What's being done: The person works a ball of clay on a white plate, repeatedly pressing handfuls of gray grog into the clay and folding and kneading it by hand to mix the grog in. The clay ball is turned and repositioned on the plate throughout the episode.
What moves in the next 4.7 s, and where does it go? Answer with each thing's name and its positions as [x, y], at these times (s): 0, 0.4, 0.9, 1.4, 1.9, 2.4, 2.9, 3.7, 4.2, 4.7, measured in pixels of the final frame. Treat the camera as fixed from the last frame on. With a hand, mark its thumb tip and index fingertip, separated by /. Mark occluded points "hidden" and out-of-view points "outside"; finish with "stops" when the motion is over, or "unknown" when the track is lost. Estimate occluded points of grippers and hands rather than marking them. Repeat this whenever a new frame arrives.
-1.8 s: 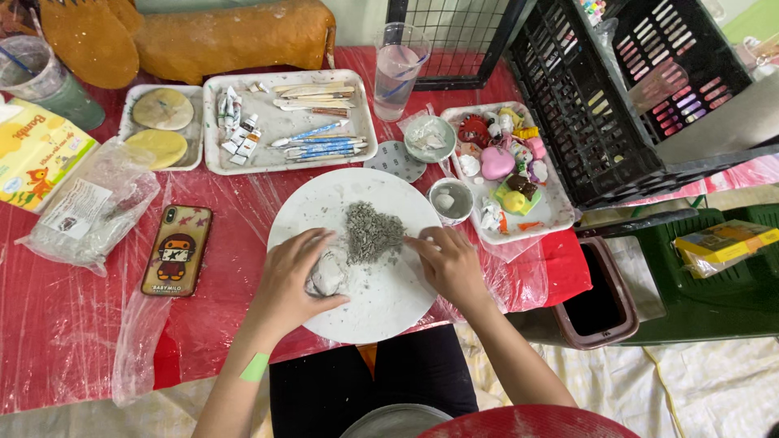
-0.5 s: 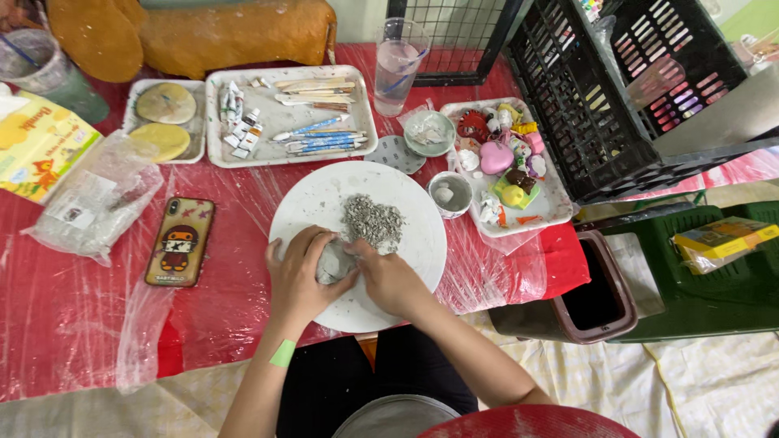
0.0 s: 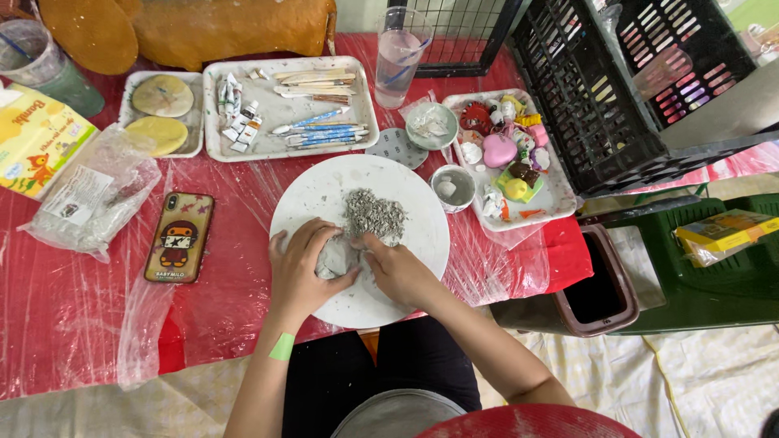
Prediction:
double-ended wire loop sculpting tool: [377, 259] [385, 264] [376, 249] [383, 261] [369, 255] [380, 257] [369, 251] [382, 251] [408, 247] [390, 276]
left hand: [357, 271]/[338, 232] [356, 270]/[341, 229] [352, 269]/[336, 217] [353, 271]/[341, 218] [349, 272]/[339, 220] [352, 271]/[339, 216] [351, 270]/[341, 215] [353, 275]/[335, 230] [363, 282]/[334, 226] [360, 276]/[344, 233]
right hand: [367, 258]/[355, 241] [379, 268]/[367, 250] [362, 251]/[348, 236] [375, 261]/[361, 248] [356, 255]/[344, 241] [372, 259]/[358, 248] [357, 253]/[345, 238] [383, 263]/[360, 237] [399, 253]/[392, 235] [389, 284]/[386, 269]

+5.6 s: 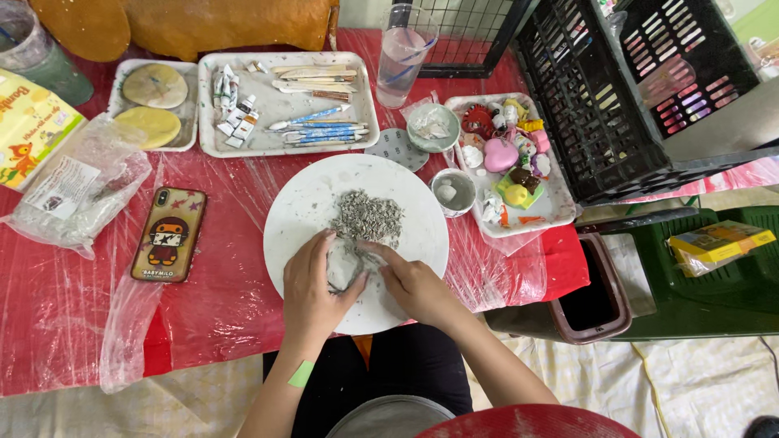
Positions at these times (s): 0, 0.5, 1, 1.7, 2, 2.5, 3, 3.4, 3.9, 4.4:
gray clay ball: [343, 264] [342, 261] [345, 262] [341, 259] [341, 256] [341, 257] [347, 254] [350, 259] [362, 262] [303, 231]
double-ended wire loop sculpting tool: [386, 266] [383, 271] [382, 259] [378, 256] [383, 265] [379, 253] [390, 261] [409, 263] [411, 238] [389, 287]
left hand: [365, 273]/[331, 232] [361, 268]/[332, 229] [363, 270]/[332, 232] [360, 269]/[332, 228] [358, 267]/[330, 226] [359, 267]/[330, 226] [365, 265]/[335, 226] [372, 270]/[338, 230] [380, 283]/[363, 235] [280, 224]/[302, 206]
right hand: [383, 273]/[367, 244] [376, 273]/[361, 259] [367, 256]/[352, 239] [372, 256]/[357, 242] [369, 268]/[356, 250] [364, 249]/[351, 237] [381, 264]/[370, 239] [398, 268]/[384, 257] [411, 249]/[395, 221] [377, 296]/[361, 292]

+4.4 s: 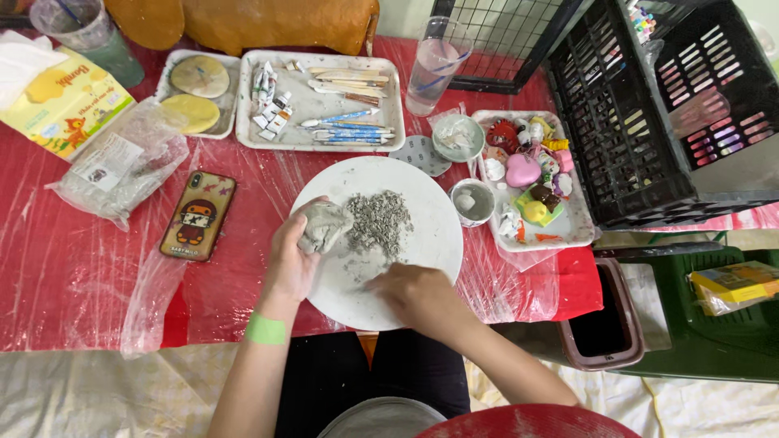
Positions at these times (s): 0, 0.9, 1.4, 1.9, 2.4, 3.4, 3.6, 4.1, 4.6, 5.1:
gray clay ball: [321, 226] [269, 236] [344, 194] [342, 218] [313, 238] [305, 240] [305, 240] [304, 240] [304, 240] [329, 248]
double-ended wire loop sculpting tool: [399, 290] [417, 221] [444, 204] [420, 197] [405, 192] stops
left hand: [301, 217]/[323, 202] [233, 231]/[277, 209] [315, 188]/[336, 174] [305, 203]/[336, 193] [296, 237]/[298, 212] [280, 234]/[287, 214] [279, 234]/[285, 213] [279, 234]/[285, 213] [281, 234]/[286, 214] [338, 265]/[313, 217]
right hand: [387, 297]/[372, 291] [392, 225]/[390, 224] [431, 199]/[433, 190] [416, 203]/[412, 186] [368, 224]/[369, 189] [465, 214]/[464, 207] [459, 215]/[458, 210] [455, 215]/[451, 199] [455, 208]/[455, 195] [414, 236]/[412, 218]

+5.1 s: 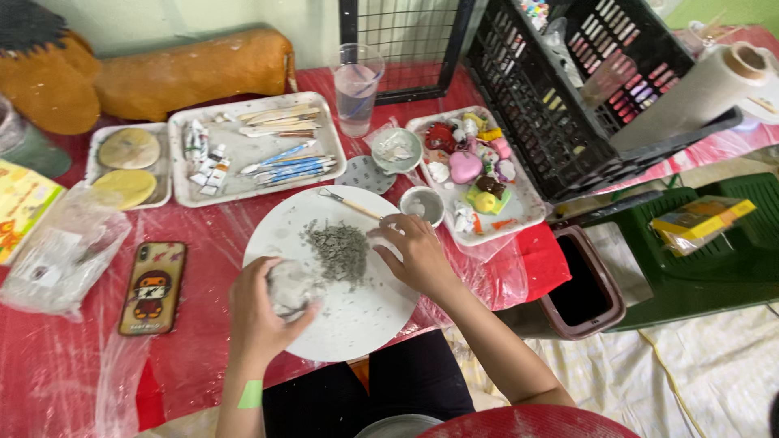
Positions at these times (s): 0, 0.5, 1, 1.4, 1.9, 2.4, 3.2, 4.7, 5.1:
gray clay ball: [293, 287] [301, 277] [311, 280] [311, 281] [320, 282] [320, 282] [334, 290] [322, 293] [326, 290]
double-ended wire loop sculpting tool: [358, 208] [364, 212] [394, 279] [374, 293] [395, 282] [402, 245] [384, 314] [382, 280] [384, 283]
left hand: [312, 299]/[275, 259] [332, 290]/[287, 250] [341, 293]/[299, 252] [336, 302]/[304, 249] [303, 297]/[267, 263] [298, 239]/[325, 208] [364, 303]/[326, 260] [344, 309]/[319, 268] [352, 305]/[323, 268]
right hand: [381, 252]/[375, 235] [375, 219]/[369, 207] [398, 287]/[383, 272] [381, 304]/[358, 285] [392, 290]/[377, 271] [403, 255]/[393, 230] [384, 319]/[358, 293] [360, 284]/[367, 272] [354, 284]/[366, 282]

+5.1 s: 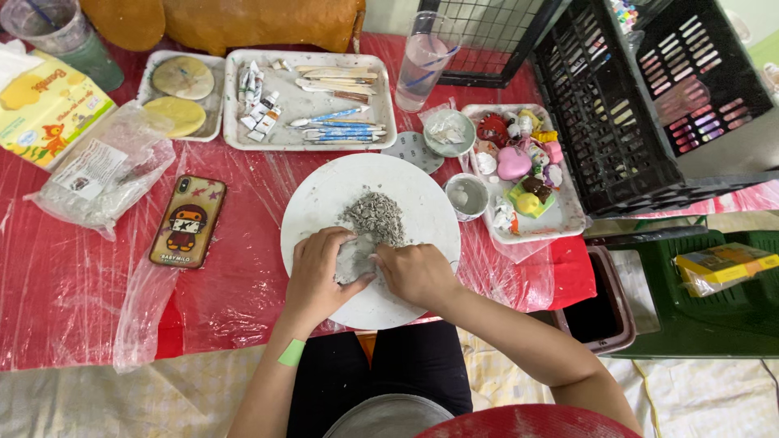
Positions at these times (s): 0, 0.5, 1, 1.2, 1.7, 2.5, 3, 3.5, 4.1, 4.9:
gray clay ball: [354, 259] [352, 255] [349, 253] [346, 249] [353, 254] [352, 250] [352, 248] [351, 246] [350, 240] [348, 240]
double-ended wire loop sculpting tool: [408, 264] [403, 268] [397, 269] [379, 264] [411, 257] [375, 250] [410, 249] [405, 259] [393, 262] [411, 232]
left hand: [372, 279]/[351, 237] [367, 274]/[348, 232] [361, 271]/[344, 227] [354, 278]/[347, 232] [367, 271]/[347, 229] [354, 267]/[347, 225] [371, 266]/[352, 223] [365, 263]/[349, 224] [357, 257]/[347, 217] [360, 247]/[352, 220]
right hand: [376, 260]/[388, 260] [366, 261]/[378, 262] [358, 260]/[371, 262] [342, 254]/[356, 256] [374, 252]/[391, 257] [337, 240]/[355, 250] [380, 249]/[394, 252] [363, 247]/[379, 259] [352, 241]/[368, 253] [372, 234]/[390, 234]

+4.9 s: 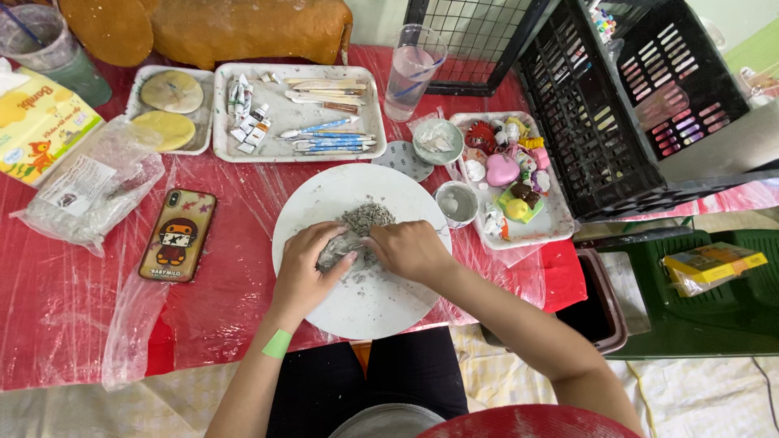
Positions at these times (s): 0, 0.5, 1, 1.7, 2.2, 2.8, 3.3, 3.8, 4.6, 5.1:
gray clay ball: [340, 249] [345, 255] [348, 259] [340, 262] [315, 232] [349, 215] [308, 222] [291, 250] [328, 276] [349, 281]
double-ended wire loop sculpting tool: [403, 240] [408, 260] [406, 262] [412, 251] [411, 258] [427, 256] [393, 299] [412, 302] [431, 259] [410, 299]
left hand: [352, 255]/[343, 229] [336, 227]/[339, 214] [363, 281]/[357, 247] [346, 290]/[330, 236] [324, 257]/[300, 223] [373, 234]/[328, 201] [334, 245]/[286, 210] [317, 273]/[266, 242] [354, 300]/[304, 249] [378, 296]/[339, 251]
right hand: [365, 242]/[382, 242] [384, 258]/[390, 250] [390, 258]/[394, 247] [400, 248]/[405, 239] [392, 250]/[396, 244] [418, 247]/[420, 239] [372, 315]/[368, 307] [392, 311]/[390, 305] [416, 266]/[411, 254] [402, 305]/[386, 293]

